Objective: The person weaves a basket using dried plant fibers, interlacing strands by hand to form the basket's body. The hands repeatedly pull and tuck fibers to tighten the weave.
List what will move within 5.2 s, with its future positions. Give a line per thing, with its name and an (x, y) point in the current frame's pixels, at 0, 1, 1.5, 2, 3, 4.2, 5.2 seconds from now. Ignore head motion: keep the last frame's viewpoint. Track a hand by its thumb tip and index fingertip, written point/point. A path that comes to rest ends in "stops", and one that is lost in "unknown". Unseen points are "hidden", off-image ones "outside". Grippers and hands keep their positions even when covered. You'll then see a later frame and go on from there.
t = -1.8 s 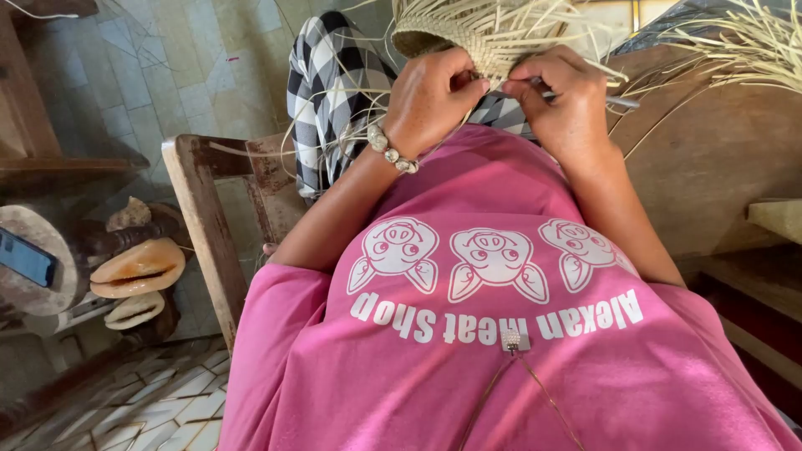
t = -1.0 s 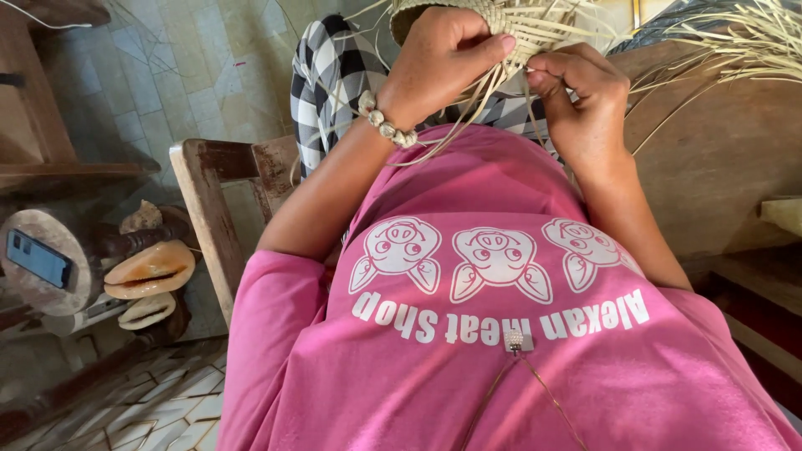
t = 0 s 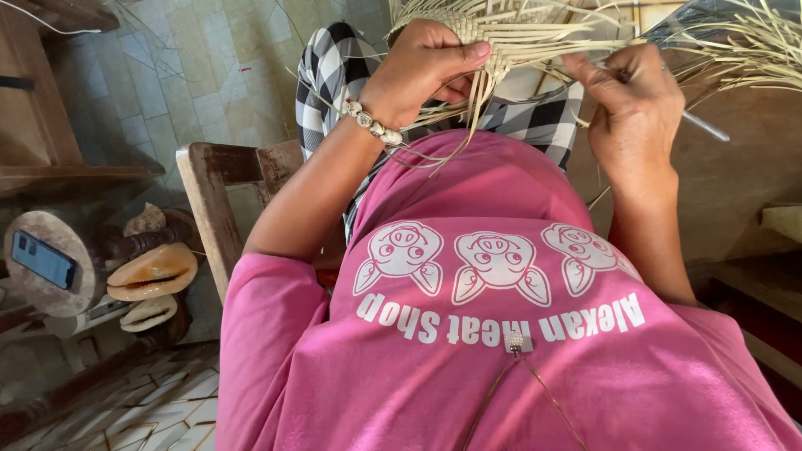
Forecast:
partly woven straw basket: (476, 30) (433, 23) (432, 34) (411, 22) (466, 44) stops
thin metal weaving tool: (687, 118) hidden hidden (717, 129) hidden (645, 106) (618, 86)
left hand: (489, 48)/(454, 70) (453, 41)/(444, 67) (449, 62)/(401, 82) (425, 38)/(409, 63) (484, 82)/(470, 84) (463, 71)/(444, 96) (454, 62)/(412, 94)

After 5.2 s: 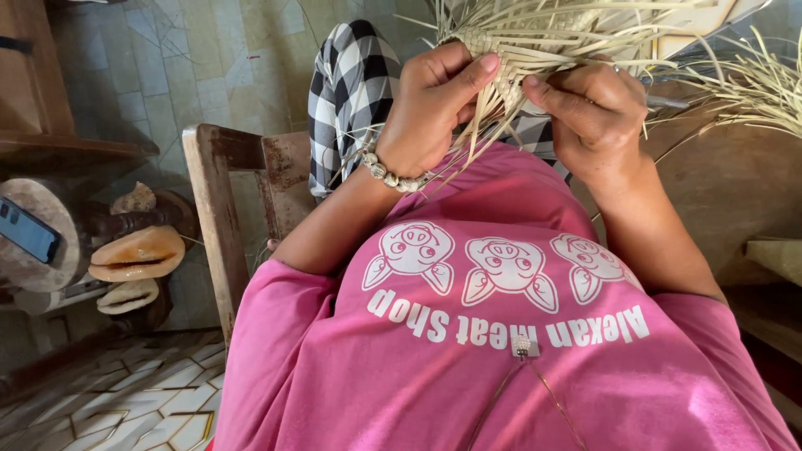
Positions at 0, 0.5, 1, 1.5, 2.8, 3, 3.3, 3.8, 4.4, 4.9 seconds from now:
partly woven straw basket: (511, 45) (507, 46) (490, 43) (497, 44) (479, 37) (497, 50) (500, 52) (507, 54) (529, 60) (515, 25)
thin metal weaving tool: (652, 100) (657, 109) (634, 114) hidden (647, 134) (658, 135) (673, 137) (686, 141) (671, 121) hidden
left hand: (495, 61)/(448, 88) (498, 61)/(457, 94) (493, 56)/(462, 89) (496, 72)/(477, 80) (494, 66)/(465, 103) (495, 73)/(471, 108) (503, 77)/(470, 114) (511, 75)/(482, 111) (524, 78)/(485, 101) (496, 89)/(520, 74)
right hand: (545, 79)/(529, 86) (537, 77)/(531, 93) (534, 74)/(518, 79) (534, 77)/(529, 77) (525, 88)/(515, 97) (539, 88)/(527, 92) (563, 97)/(545, 97) (561, 95)/(541, 92) (568, 98)/(548, 108) (552, 81)/(556, 68)

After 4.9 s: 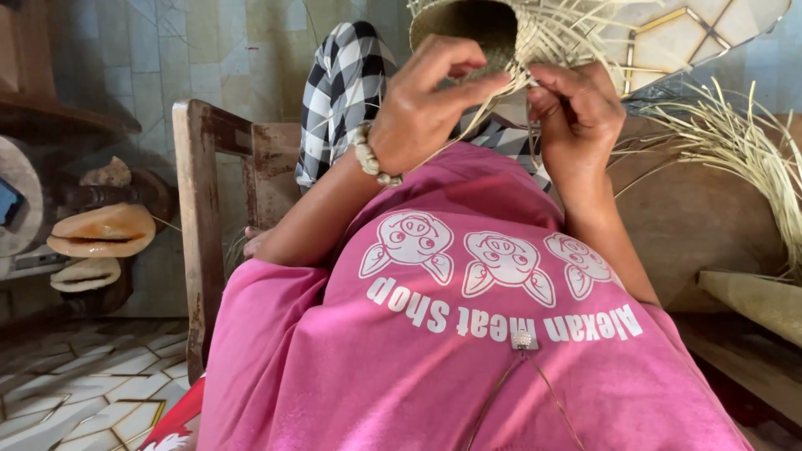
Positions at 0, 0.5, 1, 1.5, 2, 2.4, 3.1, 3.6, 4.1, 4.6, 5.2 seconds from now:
partly woven straw basket: (504, 28) (482, 32) (490, 29) (475, 33) (490, 47) (490, 49) (491, 51) (492, 48) (502, 54) (520, 46) (478, 26)
thin metal weaving tool: hidden hidden hidden hidden hidden hidden hidden hidden (622, 137) (630, 147) (647, 173)
left hand: (483, 81)/(504, 68) (456, 116)/(482, 106) (459, 111)/(462, 126) (529, 92)/(536, 80) (465, 84)/(472, 75) (470, 85)/(477, 88) (479, 86)/(476, 83) (490, 88)/(489, 84) (508, 78)/(476, 97) (537, 81)/(494, 79) (485, 43)/(455, 56)
right hand: (533, 85)/(536, 72) (513, 82)/(510, 65) (502, 100)/(504, 77) (493, 102)/(488, 110) (512, 93)/(522, 90) (509, 96)/(518, 97) (505, 104)/(513, 107) (507, 101)/(516, 101) (549, 105)/(525, 94) (560, 90)/(544, 87) (588, 90)/(580, 79)

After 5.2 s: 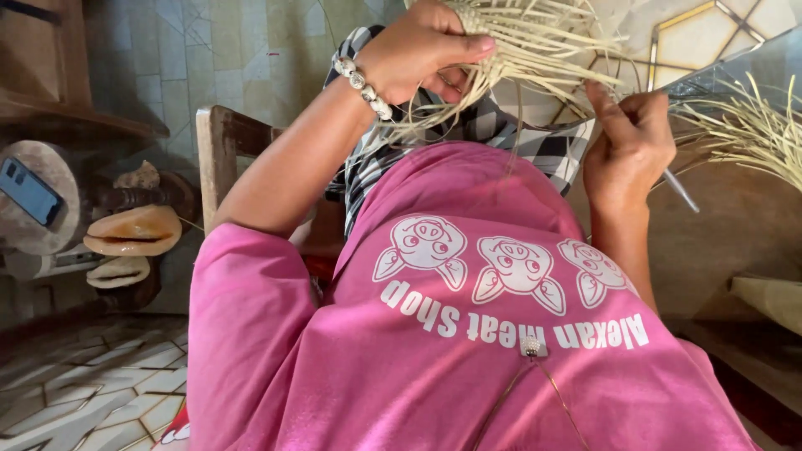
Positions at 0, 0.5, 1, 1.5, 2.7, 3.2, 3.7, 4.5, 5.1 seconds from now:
partly woven straw basket: (489, 30) (487, 12) (552, 14) (544, 22) (617, 45) (607, 36) (595, 35) (576, 58) (522, 56)
thin metal weaving tool: (669, 178) (690, 206) (688, 216) (681, 215) (713, 153) (712, 158) (697, 159) (661, 154) (648, 167)
left hand: (496, 47)/(466, 61) (487, 24)/(452, 37) (535, 30)/(513, 53) (534, 35)/(515, 53) (611, 71)/(578, 79) (580, 72)/(590, 19) (568, 71)/(572, 19) (557, 98)/(542, 88) (540, 105)/(542, 105)
right hand: (606, 92)/(597, 81) (655, 112)/(654, 97) (668, 127)/(671, 145) (651, 155)/(655, 131) (644, 104)/(625, 76) (644, 106)/(622, 80) (631, 105)/(611, 81) (596, 109)/(583, 96) (582, 116)/(581, 100)

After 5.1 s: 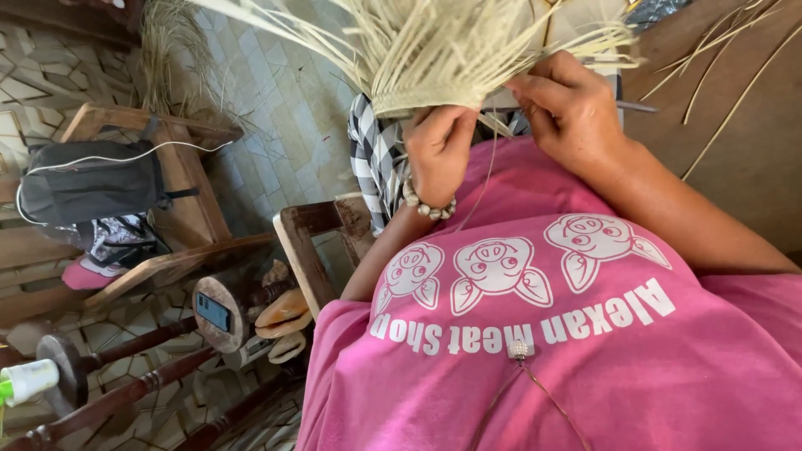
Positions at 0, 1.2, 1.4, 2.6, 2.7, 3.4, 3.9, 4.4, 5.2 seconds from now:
partly woven straw basket: (432, 78) (456, 72) (456, 75) (461, 93) (461, 91) (448, 85) (441, 86) (454, 79) (446, 79)
thin metal weaving tool: (622, 104) (624, 137) (618, 136) (609, 107) (607, 108) (612, 97) (607, 117) (607, 118) (612, 107)
left hand: (472, 106)/(474, 105) (466, 110)/(446, 90) (463, 110)/(442, 91) (471, 120)/(467, 118) (471, 117)/(471, 99) (457, 100)/(422, 141) (457, 99)/(433, 140) (450, 101)/(432, 135) (449, 98)/(425, 135)
right hand: (524, 90)/(510, 80) (522, 101)/(495, 96) (515, 100)/(494, 95) (518, 108)/(493, 120) (514, 110)/(491, 119) (519, 98)/(483, 111) (488, 108)/(479, 106) (504, 99)/(487, 104) (504, 104)/(482, 105)

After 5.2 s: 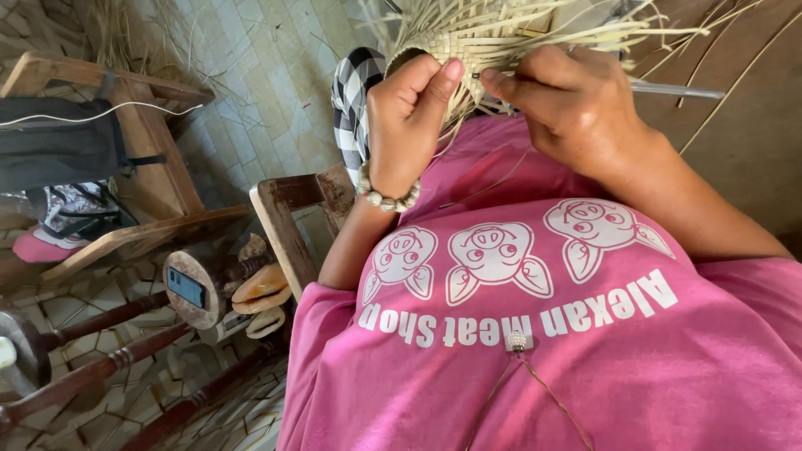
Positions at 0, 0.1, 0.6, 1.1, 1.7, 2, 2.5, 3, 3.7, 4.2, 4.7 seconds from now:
partly woven straw basket: (454, 45) (448, 45) (458, 43) (461, 54) (471, 47) (462, 54) (452, 53) (444, 59) (458, 52) (461, 49) (449, 53)
thin metal weaving tool: (634, 86) (636, 103) (622, 94) (623, 117) (639, 87) (625, 80) (624, 94) (621, 120) hidden hidden (620, 92)
left hand: (458, 67)/(428, 109) (465, 70)/(440, 112) (468, 69)/(441, 102) (475, 80)/(465, 95) (474, 73)/(441, 101) (467, 82)/(428, 115) (451, 68)/(425, 119) (459, 75)/(434, 119) (457, 78)/(444, 91) stops
right hand: (515, 78)/(491, 78) (511, 82)/(489, 74) (519, 75)/(493, 80) (524, 73)/(505, 85) (528, 69)/(507, 87) (515, 86)/(498, 101) (513, 84)/(494, 94) (504, 104)/(485, 96) (502, 82)/(503, 79) (508, 82)/(500, 79) (510, 81)/(489, 79)

